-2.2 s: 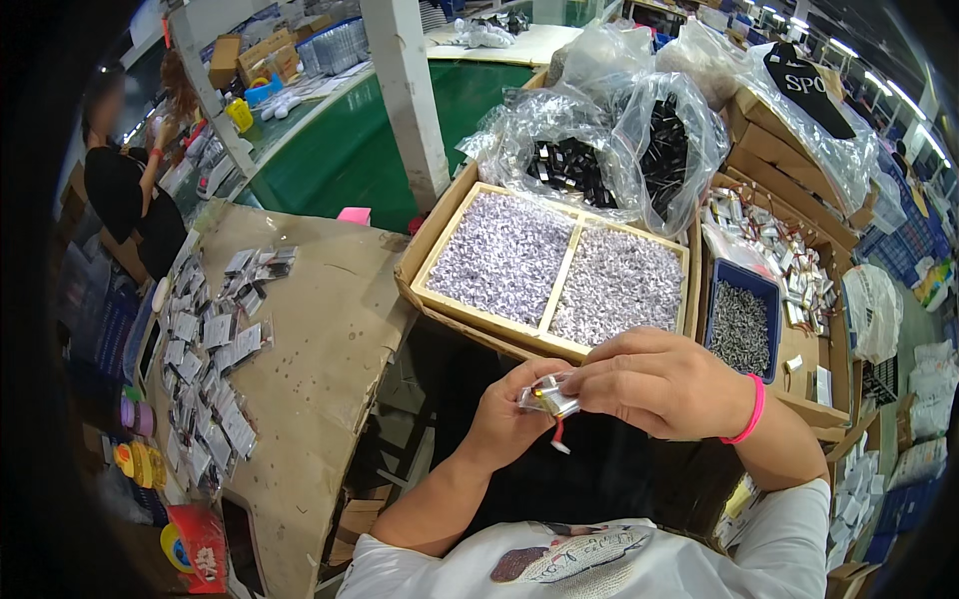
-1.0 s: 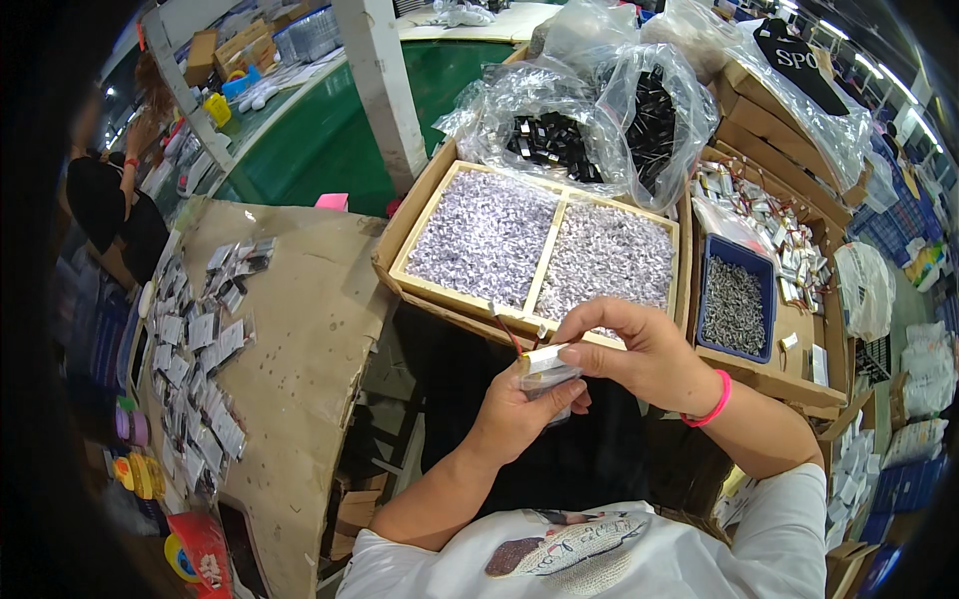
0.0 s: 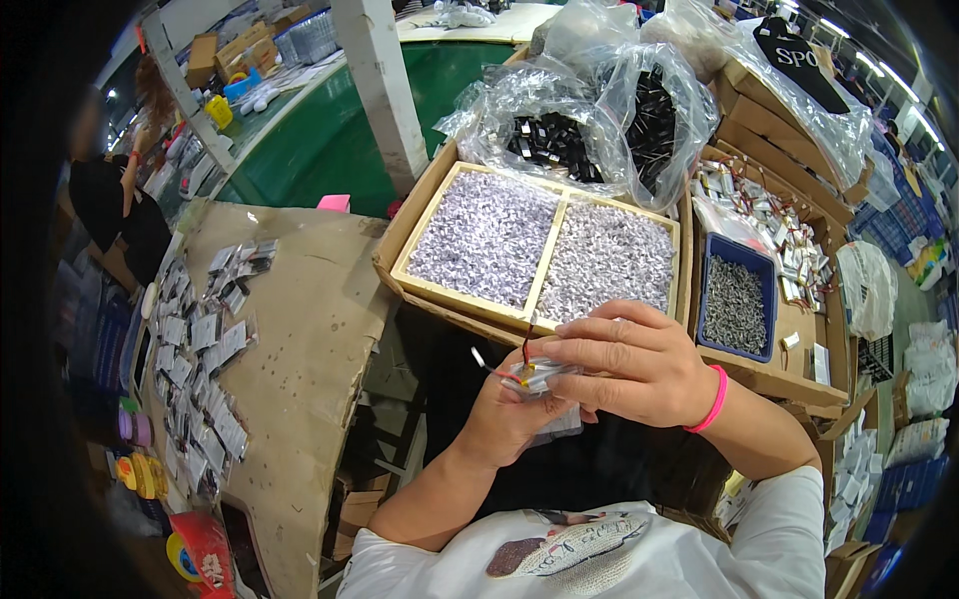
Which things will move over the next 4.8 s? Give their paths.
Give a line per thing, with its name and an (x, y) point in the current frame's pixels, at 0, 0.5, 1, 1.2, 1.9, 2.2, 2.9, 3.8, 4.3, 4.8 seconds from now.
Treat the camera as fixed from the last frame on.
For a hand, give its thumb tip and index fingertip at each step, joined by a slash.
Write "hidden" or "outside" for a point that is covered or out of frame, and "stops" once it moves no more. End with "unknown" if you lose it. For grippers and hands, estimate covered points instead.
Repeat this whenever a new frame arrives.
clear zip bag with kit parts: (551, 404) (541, 383) (565, 385) (575, 379) (475, 294) (466, 285) (475, 276) (629, 309) (626, 317) (567, 285)
silver batteries with red wires: (542, 377) (542, 386) (572, 394) (584, 392) (495, 316) (488, 307) (491, 298) hidden hidden (582, 318)
small black screwdriver: hidden hidden hidden hidden hidden hidden hidden (704, 217) (656, 254) (635, 185)
black USB charger: hidden hidden hidden hidden hidden hidden hidden (676, 234) (630, 276) (550, 271)
left hand: (575, 394)/(580, 344) (577, 400)/(572, 342) (581, 405)/(602, 372) (584, 389)/(606, 367) (491, 308)/(512, 293) (485, 298)/(499, 284) (492, 285)/(506, 271) (640, 327)/(639, 302) (642, 325)/(645, 307) (581, 299)/(593, 272)
right hand: (580, 396)/(565, 374) (590, 389)/(574, 374) (612, 381)/(582, 357) (625, 366)/(592, 345) (659, 154)/(660, 159) (638, 163)/(642, 166) (526, 171)/(531, 170) (707, 231)/(695, 207) (662, 278)/(647, 247) (678, 203)/(623, 178)

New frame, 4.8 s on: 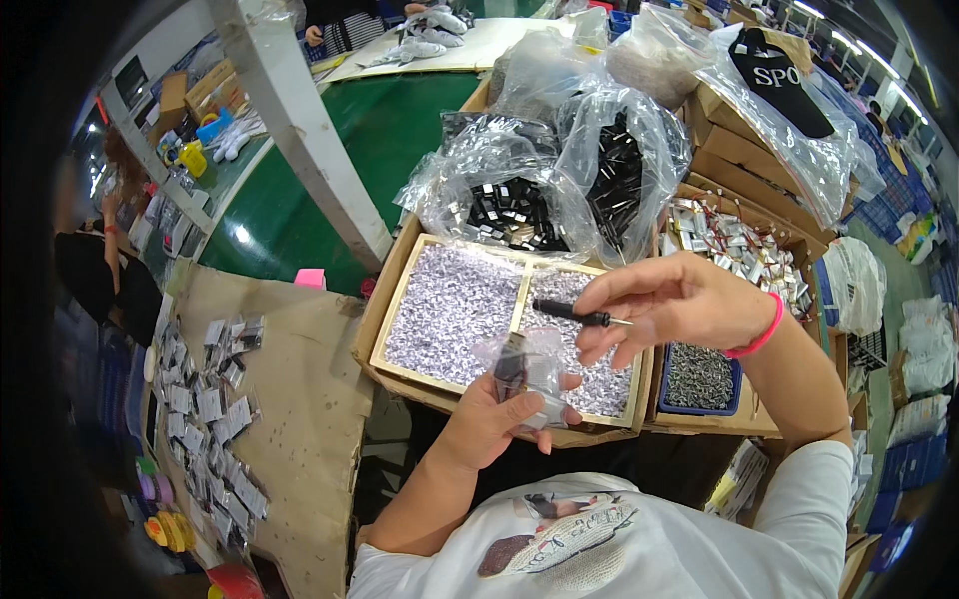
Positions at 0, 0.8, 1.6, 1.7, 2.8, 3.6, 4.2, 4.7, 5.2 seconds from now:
clear zip bag with kit parts: (527, 377) (521, 379) (540, 385) (540, 383) (547, 350) (547, 345) stops
silver batteries with red wires: (542, 407) hidden (544, 406) (544, 404) (533, 371) (528, 372) (519, 374) (540, 378) (548, 384)
small black screwdriver: (578, 314) (531, 320) (557, 377) (558, 376) (572, 356) (568, 359) (550, 366) (565, 347) (572, 360)
black USB charger: (511, 365) (504, 368) (522, 370) (522, 368) (543, 333) (539, 325) (530, 331) (530, 330) (537, 341)
left hand: (539, 396)/(554, 357) (545, 390)/(553, 374) (526, 374)/(557, 357) (528, 376)/(556, 351) (559, 387)/(528, 319) (543, 377)/(527, 323) (494, 340)/(500, 320) (507, 342)/(534, 311) (562, 370)/(569, 324)
right hand: (619, 339)/(569, 299) (544, 314)/(530, 306) (546, 346)/(538, 333) (549, 341)/(540, 328) (587, 316)/(583, 297) (585, 320)/(585, 305) (570, 330)/(569, 311) (577, 315)/(556, 283) (588, 315)/(557, 304)

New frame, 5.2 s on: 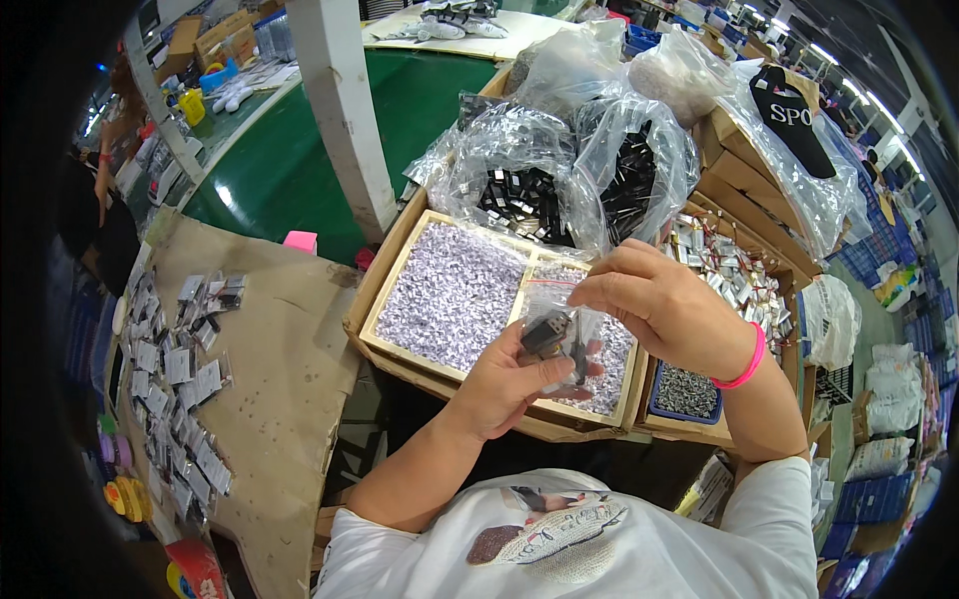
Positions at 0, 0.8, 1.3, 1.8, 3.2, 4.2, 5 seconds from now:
clear zip bag with kit parts: (557, 329) (554, 347) (571, 359) (547, 349) (521, 345) (420, 336) (385, 339)
black USB charger: (545, 331) (541, 345) (561, 366) (535, 351) (511, 357) (413, 345) (379, 346)
left hand: (569, 362)/(577, 318) (579, 360)/(590, 334) (597, 382)/(606, 364) (572, 367)/(575, 348) (546, 368)/(551, 342) (456, 353)/(458, 324) (418, 348)/(414, 326)
right hand: (605, 309)/(578, 294) (608, 335)/(587, 325) (652, 326)/(647, 311) (676, 375)/(678, 364) (689, 349)/(689, 341) (562, 356)/(562, 344) (577, 371)/(578, 356)

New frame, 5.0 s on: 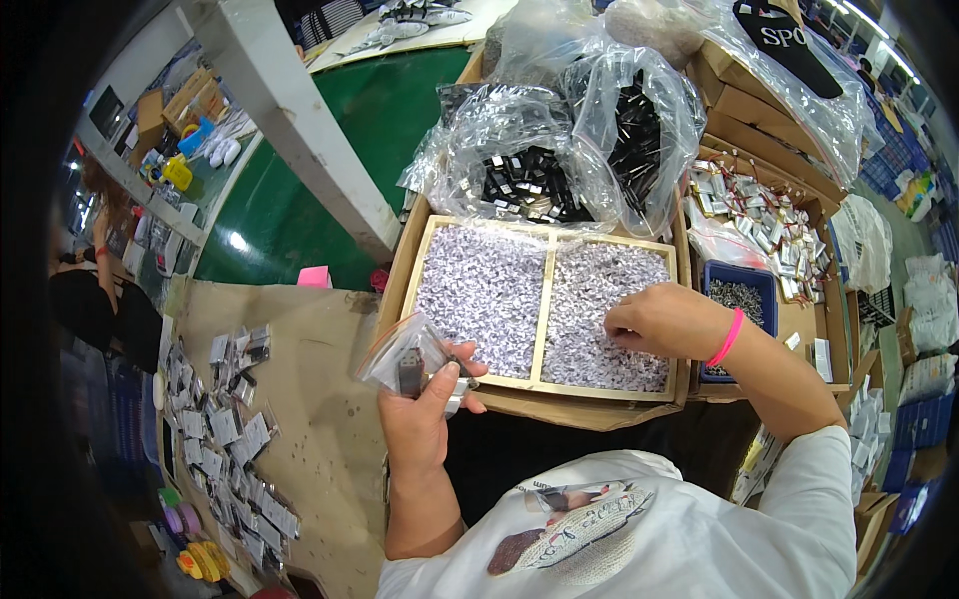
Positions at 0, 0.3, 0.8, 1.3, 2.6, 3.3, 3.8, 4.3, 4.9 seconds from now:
clear zip bag with kit parts: (415, 362) (414, 364) (415, 367) (415, 377) (585, 367) (665, 351) (659, 348) (646, 346) (652, 361)
black USB charger: (411, 371) (410, 373) (411, 377) (412, 386) (579, 374) hidden hidden hidden hidden
left hand: (451, 365)/(442, 342) (449, 368)/(440, 343) (450, 372)/(440, 344) (450, 379)/(432, 344) (616, 379)/(614, 332) (661, 335)/(658, 324) (642, 321)/(644, 311) (654, 339)/(648, 320) (653, 347)/(652, 336)
right hand: (620, 350)/(618, 334) (620, 352)/(620, 337) (565, 324)/(564, 317) (512, 305)/(509, 295) (625, 348)/(617, 334) (675, 340)/(676, 321) (673, 330)/(662, 313) (668, 330)/(664, 318) (670, 342)/(675, 334)

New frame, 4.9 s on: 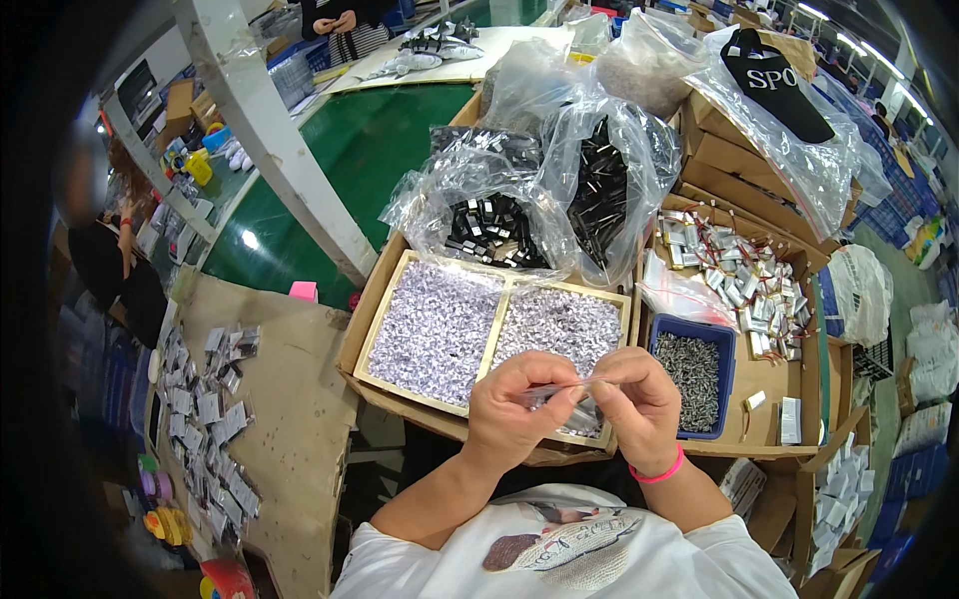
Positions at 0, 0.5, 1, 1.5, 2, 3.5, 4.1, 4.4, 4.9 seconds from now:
clear zip bag with kit parts: (569, 406) (564, 405) (523, 418) (285, 374) hidden hidden hidden hidden hidden
clear zip bag: hidden hidden hidden hidden hidden (692, 301) (681, 292) (643, 316) (506, 396)
left hand: (575, 394)/(572, 383) (530, 393)/(531, 381) (516, 396)/(517, 389) (256, 388)/(257, 381) (302, 384)/(306, 376) (472, 403)/(479, 393) (468, 409)/(475, 401) (513, 397)/(510, 357) (496, 394)/(500, 393)
right hand: (591, 390)/(596, 383) (592, 390)/(599, 381) (545, 410)/(549, 400) (506, 409)/(517, 406) (570, 417)/(557, 399) (699, 337)/(695, 327) (696, 313)/(700, 309) (670, 342)/(672, 326) (529, 398)/(526, 385)

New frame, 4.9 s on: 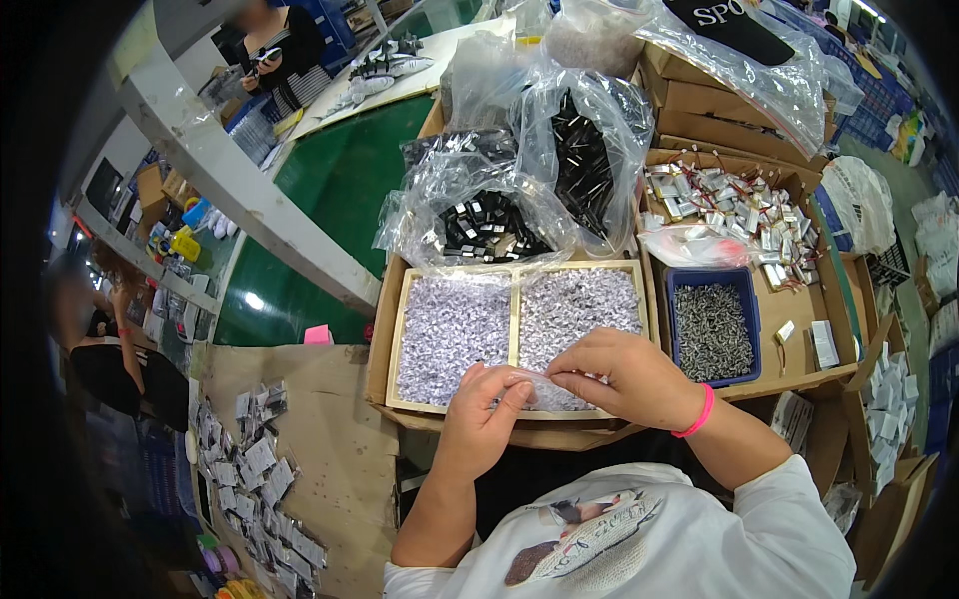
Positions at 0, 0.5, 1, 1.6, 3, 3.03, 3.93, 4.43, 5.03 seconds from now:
clear zip bag: (539, 388) (528, 353) (541, 346) (561, 345) (587, 387) (590, 387) (546, 405) (549, 394) (545, 405)
folded white paper leaflet: (824, 343) (824, 343) (824, 343) (824, 343) hidden hidden (818, 356) (824, 324) (538, 355)
left hand: (529, 388)/(533, 387) (540, 381)/(538, 374) (539, 377)/(538, 377) (562, 374)/(556, 375) (605, 447)/(617, 351) (608, 444)/(617, 353) (566, 411)/(548, 354) (579, 406)/(571, 345) (566, 403)/(575, 344)
right hand: (563, 384)/(557, 372) (550, 381)/(552, 372) (556, 377)/(557, 367) (585, 354)/(591, 349) (626, 407)/(600, 397) (627, 409)/(602, 397) (822, 338)/(814, 330) (847, 318)/(848, 308) (556, 314)/(538, 309)

